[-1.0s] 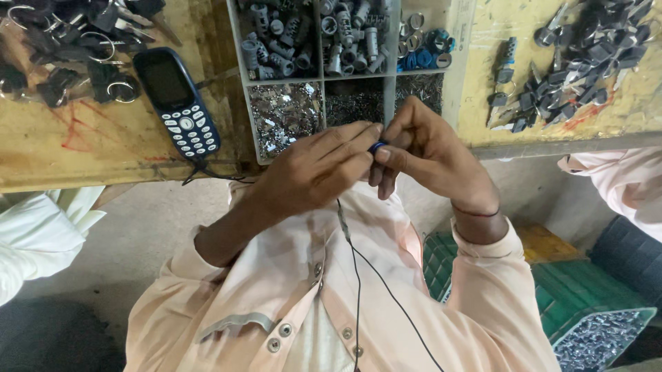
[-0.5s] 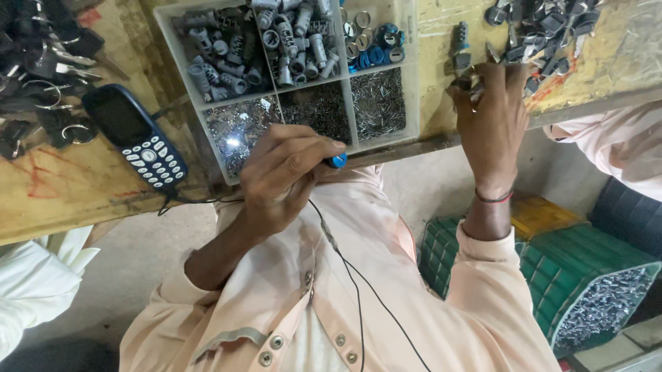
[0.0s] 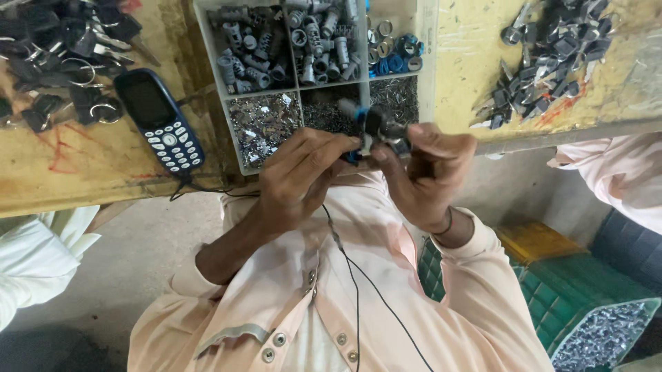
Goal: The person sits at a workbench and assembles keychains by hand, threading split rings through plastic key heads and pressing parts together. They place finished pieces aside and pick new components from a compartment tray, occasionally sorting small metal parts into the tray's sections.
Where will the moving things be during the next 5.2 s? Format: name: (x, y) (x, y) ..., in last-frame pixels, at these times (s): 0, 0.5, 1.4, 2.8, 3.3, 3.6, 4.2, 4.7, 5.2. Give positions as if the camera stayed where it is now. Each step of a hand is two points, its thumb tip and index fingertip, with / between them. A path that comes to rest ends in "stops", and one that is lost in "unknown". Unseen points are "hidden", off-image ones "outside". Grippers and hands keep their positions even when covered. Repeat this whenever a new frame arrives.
blue-capped lock cylinder: (352, 157) (353, 175) (350, 164) (338, 154) (342, 165) (349, 157) hidden hidden hidden
black keys on a ring with attached lock cylinder: (374, 124) (360, 151) (338, 147) (322, 132) (333, 144) (338, 134) (285, 148) (247, 159) hidden
left hand: (344, 162)/(352, 141) (351, 182)/(354, 160) (347, 174)/(345, 156) (329, 168)/(326, 143) (331, 176)/(333, 152) (349, 177)/(333, 153) (278, 144)/(267, 141) (274, 146)/(260, 143) (266, 136)/(263, 123)
right hand: (381, 152)/(421, 133) (352, 198)/(379, 150) (351, 182)/(363, 146) (333, 165)/(364, 135) (339, 161)/(362, 140) (355, 173)/(372, 129) (335, 126)/(336, 104) (335, 128)/(335, 119) (351, 116)/(348, 115)

